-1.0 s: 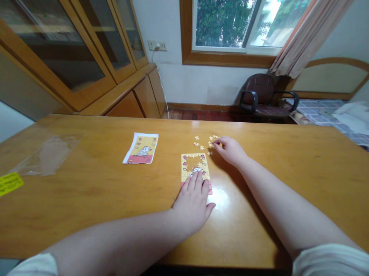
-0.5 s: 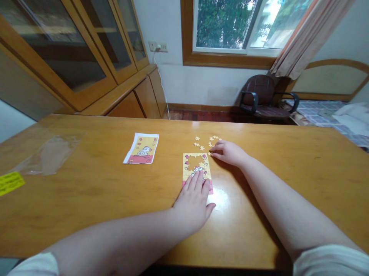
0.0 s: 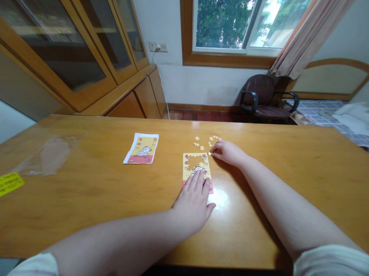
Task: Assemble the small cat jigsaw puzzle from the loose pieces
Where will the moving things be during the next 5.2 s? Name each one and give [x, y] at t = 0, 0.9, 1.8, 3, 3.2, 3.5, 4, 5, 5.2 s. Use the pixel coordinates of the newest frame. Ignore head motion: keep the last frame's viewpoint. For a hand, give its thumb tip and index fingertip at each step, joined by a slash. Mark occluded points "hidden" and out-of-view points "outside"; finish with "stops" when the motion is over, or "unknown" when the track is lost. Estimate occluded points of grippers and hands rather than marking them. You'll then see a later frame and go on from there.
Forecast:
small yellow jigsaw piece: [210, 154] [202, 160] [202, 165] [198, 172] [195, 172] [192, 170] stops
left hand: [216, 204]/[209, 179] [218, 209]/[211, 184] stops
right hand: [213, 154]/[212, 154] [207, 164]/[203, 168] [204, 171]/[204, 171] [205, 175]/[200, 176] [203, 177]/[195, 174] [200, 179]/[192, 172] [200, 175]/[192, 170] stops

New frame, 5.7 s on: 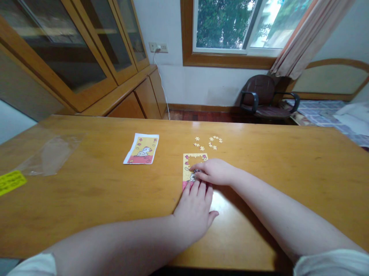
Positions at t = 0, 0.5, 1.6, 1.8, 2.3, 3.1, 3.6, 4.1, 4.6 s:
small yellow jigsaw piece: [210, 144] [210, 144] [210, 144] [210, 144] [210, 144] [214, 146] [213, 147] [200, 165] [196, 168]
right hand: [196, 174]/[191, 170] [206, 154]/[203, 154] [223, 140]/[220, 140] [224, 142]/[221, 142] [214, 148]/[209, 146] [217, 147]/[216, 147] [217, 148]/[217, 149] [205, 167]/[202, 168] [201, 170]/[199, 171]

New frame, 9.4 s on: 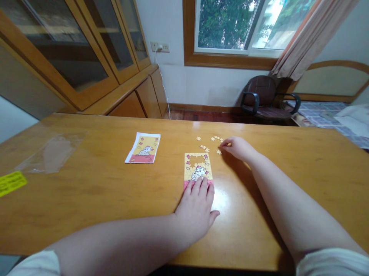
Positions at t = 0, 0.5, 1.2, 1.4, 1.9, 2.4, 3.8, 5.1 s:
small yellow jigsaw piece: [207, 150] [207, 150] [207, 150] [207, 150] [207, 150] [209, 151] [211, 154] [195, 165]
right hand: [224, 148]/[221, 148] [218, 154]/[217, 152] [212, 151]/[207, 151] [210, 151]/[206, 148] [211, 148]/[209, 146] [210, 151]/[209, 151] [214, 153]/[214, 154] [197, 166]/[197, 166]

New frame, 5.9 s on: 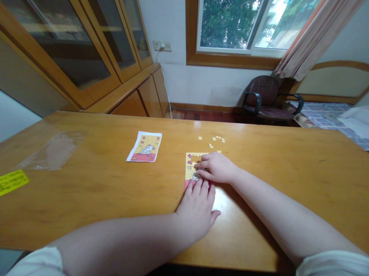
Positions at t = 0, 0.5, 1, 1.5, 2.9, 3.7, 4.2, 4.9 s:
small yellow jigsaw piece: [194, 166] [194, 165] [194, 165] [194, 162] [196, 158] [194, 155] [193, 158] [191, 158]
right hand: [198, 172]/[196, 169] [197, 173]/[194, 167] [197, 174]/[194, 168] [194, 167]/[192, 162] [198, 159]/[197, 156] [196, 156]/[194, 155] [194, 166]/[191, 162] [193, 168]/[189, 159]

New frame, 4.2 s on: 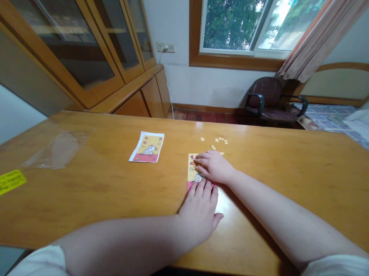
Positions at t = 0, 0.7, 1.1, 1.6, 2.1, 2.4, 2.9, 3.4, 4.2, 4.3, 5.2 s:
small yellow jigsaw piece: [213, 147] [213, 147] [213, 147] [213, 147] [213, 147] [213, 147] [213, 147] [213, 147] [213, 147] [213, 147] [208, 154]
right hand: [197, 168]/[193, 163] [195, 169]/[191, 160] [199, 164]/[196, 162] [197, 166]/[195, 160] [195, 169]/[195, 160] [194, 169]/[196, 159] [217, 147]/[216, 146] [220, 154]/[224, 155] [218, 152]/[218, 151] [217, 147]/[216, 143] [210, 155]/[207, 154]

